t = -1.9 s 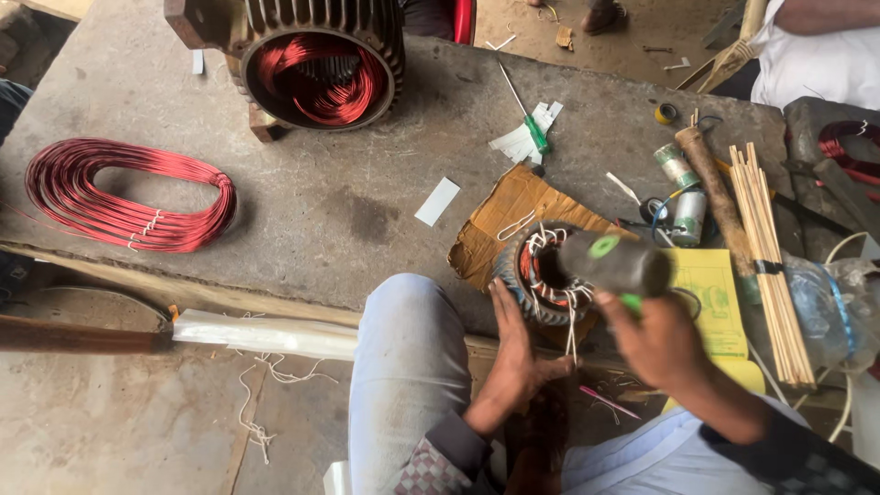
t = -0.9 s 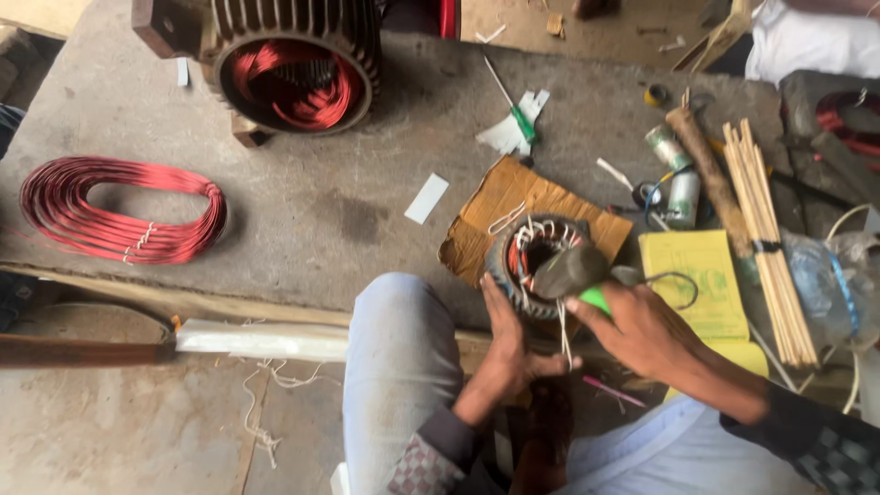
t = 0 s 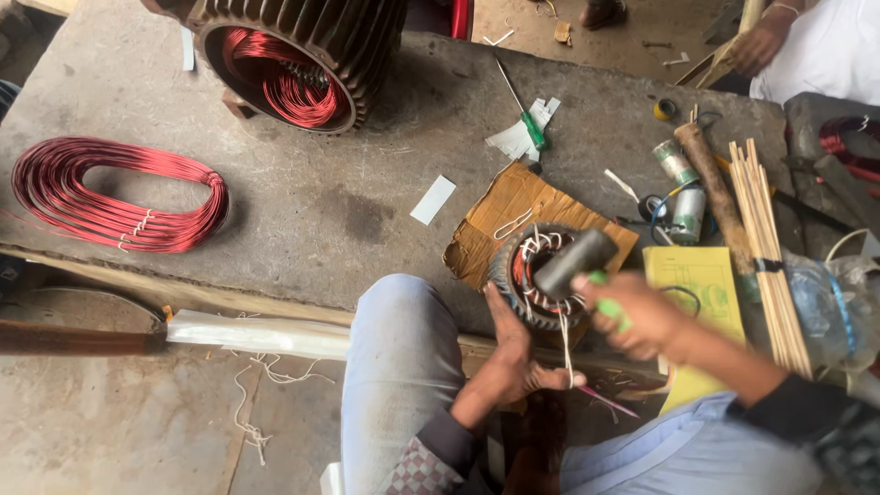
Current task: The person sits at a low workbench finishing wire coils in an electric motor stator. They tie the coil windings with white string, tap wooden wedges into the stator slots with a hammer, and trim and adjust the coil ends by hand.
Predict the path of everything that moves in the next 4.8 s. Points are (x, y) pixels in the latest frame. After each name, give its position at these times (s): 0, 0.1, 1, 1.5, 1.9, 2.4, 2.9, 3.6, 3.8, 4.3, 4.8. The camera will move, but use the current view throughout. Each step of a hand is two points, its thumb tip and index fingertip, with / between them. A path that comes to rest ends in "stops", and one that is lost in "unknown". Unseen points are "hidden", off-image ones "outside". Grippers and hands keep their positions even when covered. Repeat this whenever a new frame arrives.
hammer with green handle: (586, 275) (636, 226) (673, 234) stops
small stator with copper windings: (542, 276) (550, 273) (550, 273) (553, 271) (553, 271) (553, 271) (553, 271) (561, 265) (563, 276) (555, 280) (547, 278)
white lacing string: (567, 351) (569, 343) (567, 341) (566, 329) (573, 317) (583, 312) (547, 305) (564, 294) (568, 291) (569, 296) (571, 302)
left hand: (581, 383)/(491, 288) (581, 375)/(488, 287) (580, 371)/(484, 278) (547, 354)/(512, 266) (411, 371)/(397, 347) (435, 480)/(427, 454) (517, 296)/(512, 283) (536, 214)/(535, 221) (545, 225)/(540, 218) (560, 290)/(548, 204) (548, 269)/(530, 222)
right hand: (589, 266)/(598, 297) (615, 242)/(602, 262) (665, 254)/(689, 238) (576, 301)/(569, 296) (591, 303)/(583, 316) (592, 307)/(587, 321) (551, 305)/(548, 324) (582, 257)/(582, 267) (558, 256)/(567, 277) (546, 246)/(559, 266) (540, 237)/(568, 257)

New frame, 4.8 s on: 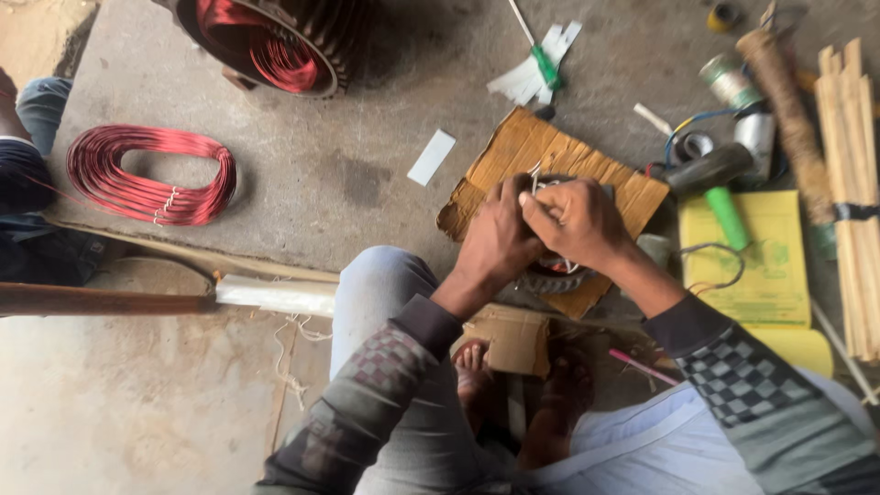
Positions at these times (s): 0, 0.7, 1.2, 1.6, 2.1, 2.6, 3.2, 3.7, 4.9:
white lacing string: (564, 264) (553, 283) (550, 290) (558, 280) (562, 282) (560, 283) (559, 283) (557, 284) (561, 262)
left hand: (546, 227)/(526, 175) (547, 270)/(508, 189) (555, 275)/(514, 189) stops
right hand: (527, 192)/(563, 214) (517, 324)/(532, 327) (578, 317)/(583, 290) (578, 245)/(597, 249) (563, 255)/(563, 227) (565, 243)/(573, 208) (558, 260)/(566, 198) (555, 260)/(550, 224) (578, 267)/(579, 273)

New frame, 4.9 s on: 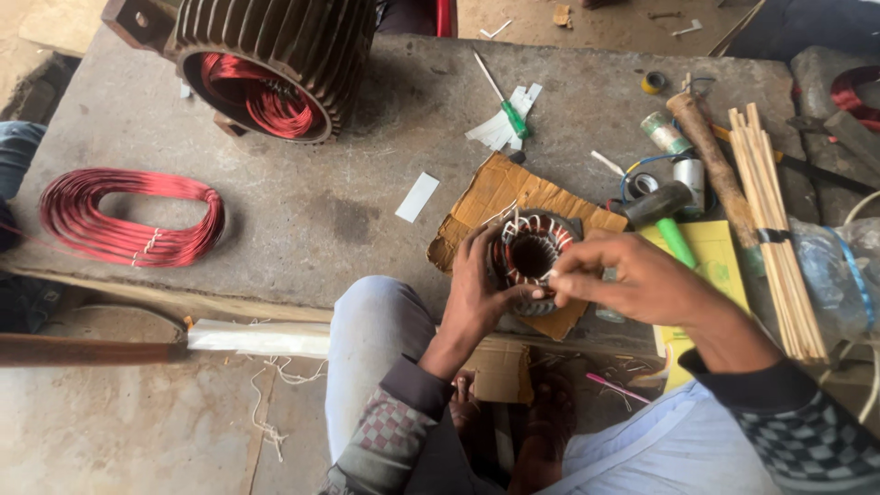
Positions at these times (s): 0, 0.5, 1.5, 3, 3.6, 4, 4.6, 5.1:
white lacing string: (546, 285) (544, 288) (542, 278) (538, 276) (526, 309) (533, 304) (542, 312) (545, 299)
left hand: (541, 297)/(497, 223) (534, 265)/(510, 206) (517, 248)/(522, 200) (531, 255)/(517, 196) (541, 297)/(509, 212) stops
right hand: (563, 288)/(562, 294) (557, 282)/(554, 308) (543, 242)/(550, 266) (538, 252)/(537, 273) (520, 398)/(526, 358) (551, 295)/(554, 280) (550, 319)/(566, 308) (556, 298)/(565, 296)

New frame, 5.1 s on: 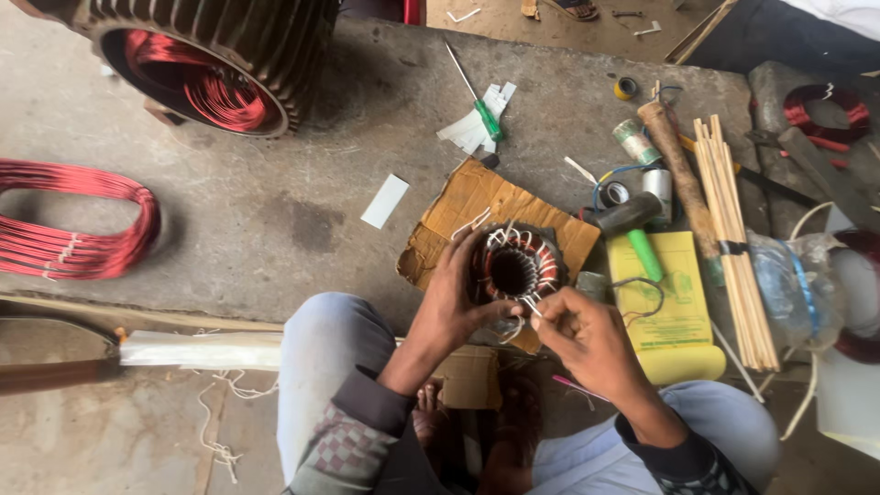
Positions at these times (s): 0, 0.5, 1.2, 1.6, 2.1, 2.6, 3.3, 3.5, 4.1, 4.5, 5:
hammer with green handle: (634, 227) (634, 227) (634, 227) (634, 227) (634, 227) (634, 227) (634, 227) (632, 224) (628, 215) (690, 226) (568, 277)
white lacing string: (523, 316) (519, 323) (532, 300) (541, 291) (526, 322) (536, 305) (530, 277) (556, 287) (518, 279) (521, 281) (514, 272)
left hand: (518, 316)/(480, 227) (517, 313)/(481, 225) (511, 316)/(481, 223) (514, 314)/(480, 222) (512, 319)/(509, 292) (513, 339)/(513, 287) (526, 333)/(519, 293) (554, 287)/(554, 277) (529, 273)/(522, 254) (511, 283)/(513, 258) (507, 271)/(508, 252)
right hand: (535, 317)/(544, 316) (547, 311)/(561, 282) (569, 282)/(571, 262) (576, 278)/(563, 258) (546, 323)/(527, 326) (535, 275)/(517, 268) (549, 274)/(545, 286) (591, 242)/(585, 244) (633, 229)/(670, 193) (660, 246)/(650, 238) (575, 303)/(594, 323)

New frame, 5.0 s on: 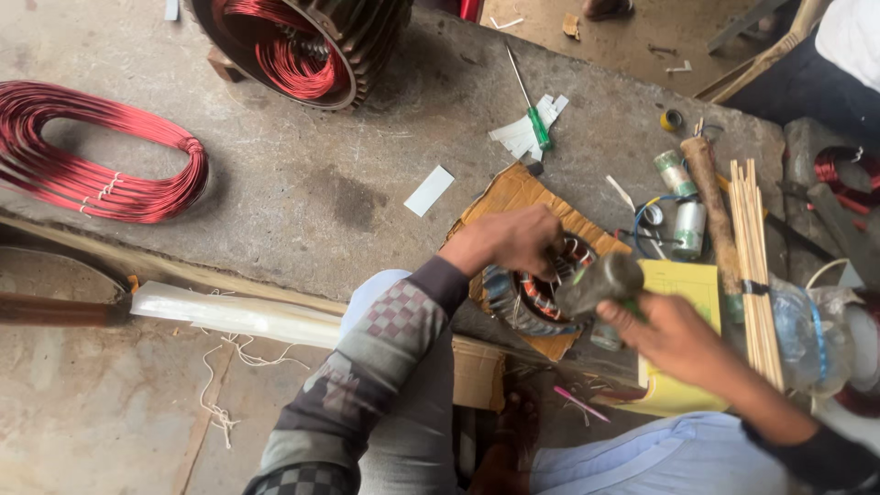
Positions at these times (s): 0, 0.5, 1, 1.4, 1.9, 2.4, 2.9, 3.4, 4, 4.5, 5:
hammer with green handle: (605, 292) (638, 262) (603, 299) (647, 316) (657, 298) (689, 241) (644, 260) (587, 291) (593, 293) (702, 243) (674, 245)
white lacing string: (553, 279) (563, 281) (558, 277) (571, 279) (571, 306) (572, 336) (569, 345) (569, 341) (568, 339) (578, 334) (588, 329)
left hand: (549, 277)/(551, 258) (551, 270)/(560, 256) (556, 267)/(562, 256) (555, 261)/(565, 252) (557, 312)/(546, 294) (569, 400)/(563, 382) (553, 411)/(558, 388) (558, 406)/(559, 379) (557, 404)/(559, 381) (570, 330)/(597, 299) (637, 321)/(713, 290)
right hand: (611, 317)/(623, 339) (636, 289)/(618, 309) (588, 328)/(598, 318) (593, 329)/(604, 298) (643, 298)/(630, 322) (659, 269)/(629, 303) (648, 267)/(627, 309) (595, 294)/(604, 329) (625, 290)/(618, 329) (682, 271)/(719, 266) (610, 305)/(607, 322)

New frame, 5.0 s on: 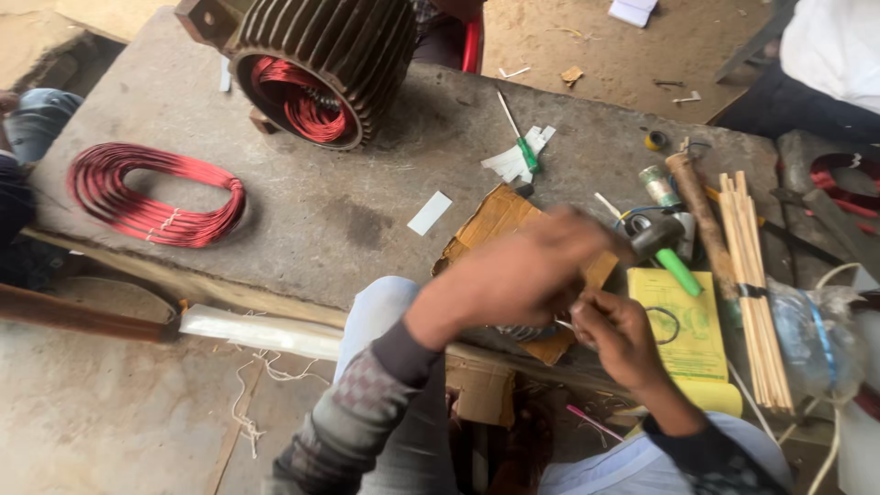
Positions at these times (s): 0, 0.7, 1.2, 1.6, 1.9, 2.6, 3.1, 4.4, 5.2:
small stator with copper windings: (528, 302) (535, 283) (533, 283) (537, 285) (538, 286) (534, 292) (536, 287) (535, 277) (539, 283)
white lacing string: (567, 323) (545, 309) (550, 295) (548, 317) (545, 295) (545, 304) (549, 300) (527, 320) (524, 326)
left hand: (574, 290)/(624, 254) (527, 263)/(535, 224) (515, 233)/(520, 225) (534, 256)/(524, 227) (536, 266)/(528, 226) (535, 290)/(523, 222) (543, 279)/(531, 232) (528, 315)/(516, 232) (527, 317)/(515, 232)
right hand: (584, 299)/(585, 317) (560, 282)/(550, 287) (558, 248)/(540, 264) (545, 260)/(551, 279) (535, 258)/(556, 286) (523, 252)/(557, 278) (527, 243)/(557, 271) (538, 311)/(546, 303) (538, 291)/(542, 287)

